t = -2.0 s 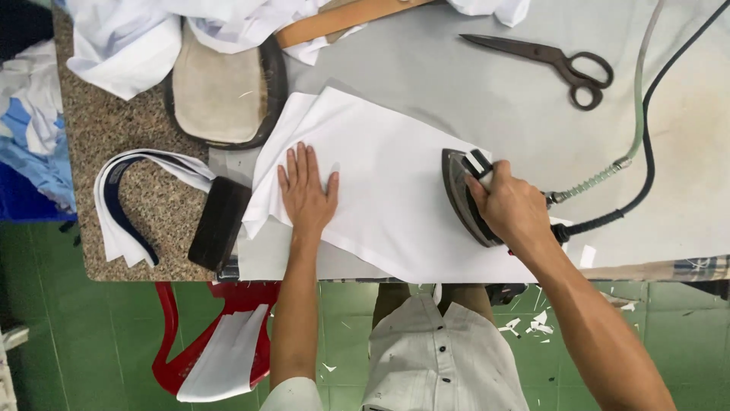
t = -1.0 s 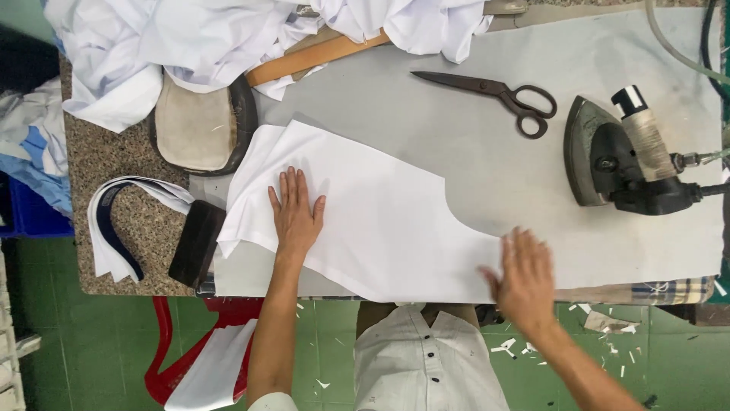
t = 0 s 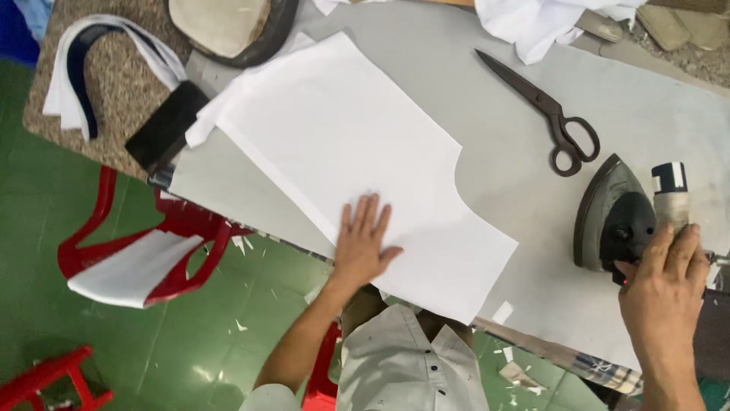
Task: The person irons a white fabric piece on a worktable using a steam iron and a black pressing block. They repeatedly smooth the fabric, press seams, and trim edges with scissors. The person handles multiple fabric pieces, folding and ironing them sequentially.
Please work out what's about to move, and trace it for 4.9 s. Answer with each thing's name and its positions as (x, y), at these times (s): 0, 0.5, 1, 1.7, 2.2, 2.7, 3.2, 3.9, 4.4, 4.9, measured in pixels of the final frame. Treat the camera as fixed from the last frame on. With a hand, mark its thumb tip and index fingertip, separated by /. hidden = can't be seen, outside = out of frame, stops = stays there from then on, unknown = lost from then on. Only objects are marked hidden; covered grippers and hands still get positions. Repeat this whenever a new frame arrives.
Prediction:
steam iron: (633, 228) (624, 223) (338, 125) (402, 244) (473, 274) (333, 111) (413, 147) (599, 254) (671, 232) (640, 236)
black pressing block: (167, 127) (167, 127) (167, 127) (167, 127) (167, 127) (186, 120) (291, 130) (469, 206) (430, 47) (430, 47)
plain white fabric panel: (354, 171) (354, 171) (354, 171) (354, 171) (354, 171) (354, 171) (354, 171) (354, 171) (354, 171) (373, 172)
left hand: (406, 246)/(389, 203) (476, 334)/(468, 294) (257, 134)/(243, 104) (304, 153)/(285, 116) (273, 122)/(255, 94) (188, 141)/(157, 105) (281, 149)/(275, 108) (455, 216)/(489, 210) (413, 77)/(422, 54) (242, 167)/(251, 153)
right hand: (624, 261)/(673, 227) (630, 197)/(653, 188) (316, 122)/(336, 97) (375, 290)/(386, 268) (441, 289)/(466, 264) (294, 98)/(325, 95) (407, 105)/(428, 130) (618, 216)/(637, 238) (657, 267)/outside (363, 261)/(385, 245)

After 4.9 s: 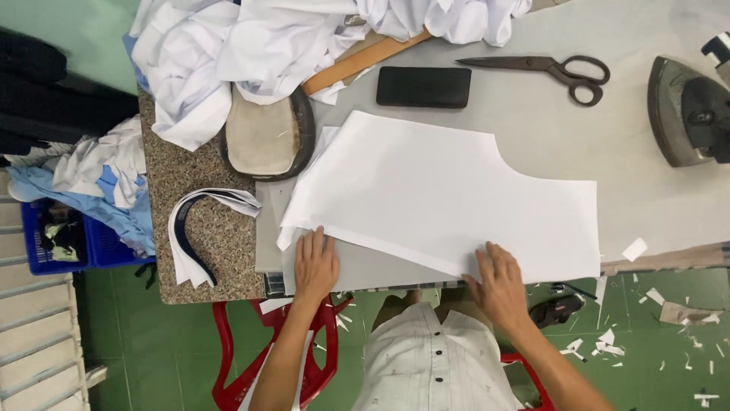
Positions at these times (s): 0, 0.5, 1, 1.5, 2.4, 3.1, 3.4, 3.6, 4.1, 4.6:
steam iron: (693, 114) (693, 114) (693, 114) hidden hidden hidden hidden hidden (702, 99) (716, 57)
black pressing block: (423, 87) (423, 87) (423, 87) (423, 87) (423, 87) (423, 87) (423, 87) (423, 87) (423, 87) (390, 88)
large dark scissors: (545, 67) (545, 67) (545, 67) (545, 67) (545, 67) (545, 67) (545, 67) (545, 67) (545, 67) (522, 56)
plain white fabric panel: (428, 200) (409, 204) (419, 126) (253, 313) (280, 409) (276, 384) (296, 389) (308, 368) stops
left hand: (331, 252)/(331, 238) (288, 249)/(282, 240) (179, 298)/(193, 279) outside outside (307, 388)/(310, 392) (333, 384)/(333, 385) (306, 403)/outside (458, 135)/(439, 108) (418, 104)/(397, 84)
right hand: (465, 274)/(476, 250) (516, 262)/(503, 238) outside (270, 195)/(270, 187) (210, 352)/(207, 340) (266, 368)/(247, 356) (326, 343)/(307, 331) (416, 275)/(400, 257) (715, 63)/outside (508, 81)/(517, 53)

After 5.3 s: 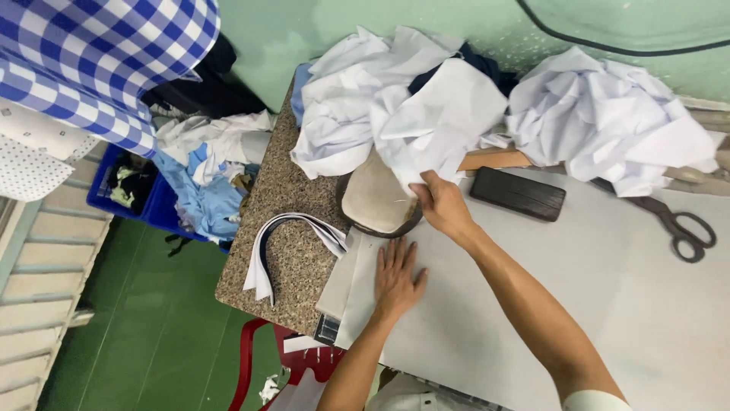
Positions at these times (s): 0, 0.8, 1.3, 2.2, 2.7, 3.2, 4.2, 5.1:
steam iron: outside outside outside outside outside outside outside (410, 327)
black pressing block: (517, 194) (517, 194) (517, 194) (517, 194) (517, 194) (517, 194) (528, 229) (332, 394)
white fabric panel with pocket: (437, 120) outside (604, 354) (549, 331) (546, 360) (556, 365) (519, 348) (519, 348)
left hand: (427, 270)/(415, 243) (567, 346)/(570, 322) (531, 258)/(531, 262) (391, 335)/(411, 320) (435, 357)/(429, 330) (457, 357)/(439, 326) (546, 246)/(554, 215) (348, 405)/(323, 395)
right hand: (412, 189)/(420, 184) outside outside outside outside outside outside (378, 341)/(393, 321)

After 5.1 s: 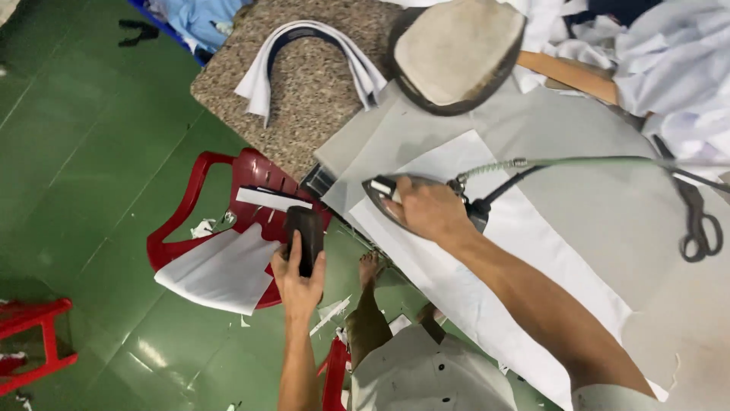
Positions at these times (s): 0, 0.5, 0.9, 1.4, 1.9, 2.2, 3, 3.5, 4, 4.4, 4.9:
steam iron: (420, 205) (449, 217) (588, 268) (580, 253) (514, 154) (508, 149) (536, 217) (416, 179) (449, 164) (495, 138) (500, 166)
black pressing block: (303, 240) (381, 240) (487, 294) (489, 295) (489, 295) (489, 295) (421, 235) (403, 252) (396, 223) (412, 174) (414, 177)
left hand: (320, 254)/(298, 234) (387, 262)/(384, 233) (499, 317)/(522, 303) (489, 187)/(489, 159) (445, 124)/(446, 121) (516, 276)/(518, 249) (445, 242)/(442, 220) (425, 255)/(418, 234) (416, 230)/(413, 207) (433, 190)/(426, 162) (427, 189)/(426, 163)
right hand: (385, 203)/(406, 191) (424, 203)/(448, 199) (573, 253)/(590, 248) (560, 243)/(573, 230) (490, 136)/(515, 134) (488, 127)/(510, 124) (517, 207)/(531, 199) (384, 182)/(396, 165) (422, 150)/(442, 141) (472, 124)/(491, 114) (481, 147)/(500, 140)

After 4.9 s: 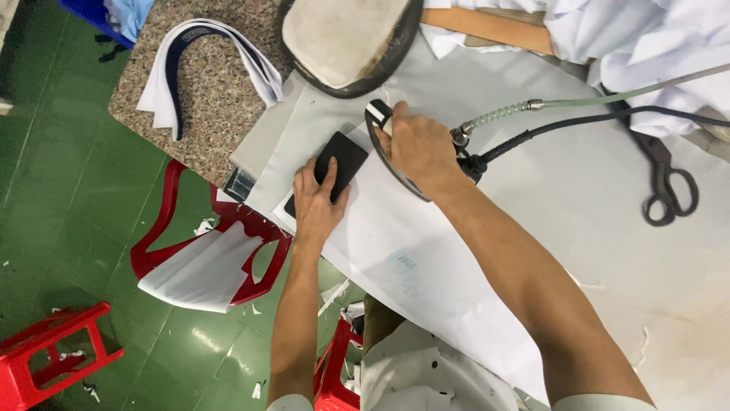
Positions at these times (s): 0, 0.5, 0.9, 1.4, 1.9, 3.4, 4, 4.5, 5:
steam iron: (413, 151) (469, 201) (473, 198) (473, 200) (429, 144) (648, 305) (686, 310) (699, 313) (699, 313)
black pressing block: (326, 175) (369, 147) (369, 147) (353, 148) (322, 171) (493, 156) (545, 133) stops
large dark scissors: (655, 154) (655, 154) (655, 154) (655, 154) (655, 154) (655, 154) (655, 154) (655, 154) (628, 160)
left hand: (345, 185)/(335, 158) (498, 272)/(459, 243) (489, 253)/(449, 219) (374, 158)/(369, 127) (347, 176)/(328, 153) (474, 179)/(493, 143) (523, 217)/(529, 177) (379, 161)/(372, 131) (377, 218)/(356, 187)
right hand: (381, 135)/(403, 124) (458, 201)/(475, 184) (459, 201)/(472, 179) (450, 191)/(472, 184) (388, 125)/(409, 115) (697, 300)/(727, 315) (728, 294)/outside (597, 248)/(602, 233) (621, 224)/(657, 190)

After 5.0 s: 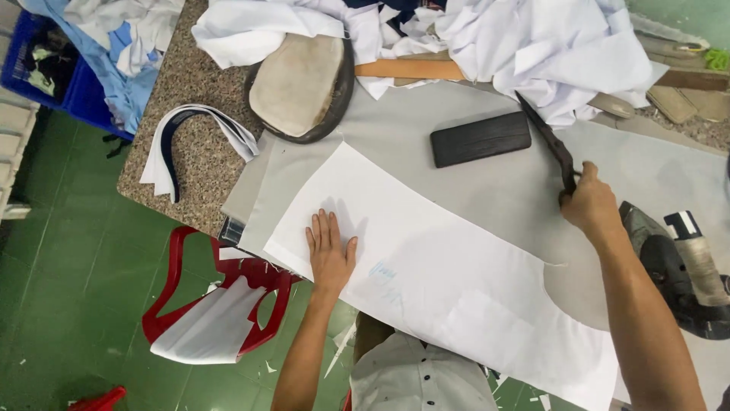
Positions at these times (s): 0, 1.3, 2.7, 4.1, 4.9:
steam iron: (679, 272) (679, 272) (679, 272) (638, 303) (562, 264)
black pressing block: (480, 138) (480, 138) (480, 138) (480, 138) (300, 178)
large dark scissors: (555, 148) (411, 167) (579, 195) stops
white fabric panel with pocket: (433, 274) (433, 274) (373, 252) (358, 247) (358, 247)
left hand: (355, 238)/(333, 214) (347, 201)/(320, 180) (273, 182)/(250, 164) (486, 159)/(489, 124) (316, 189)/(301, 169)
right hand: (568, 203)/(588, 169) (411, 193)/(428, 174) (470, 316)/(487, 299) (652, 355)/(695, 333) (552, 265)/(569, 232)

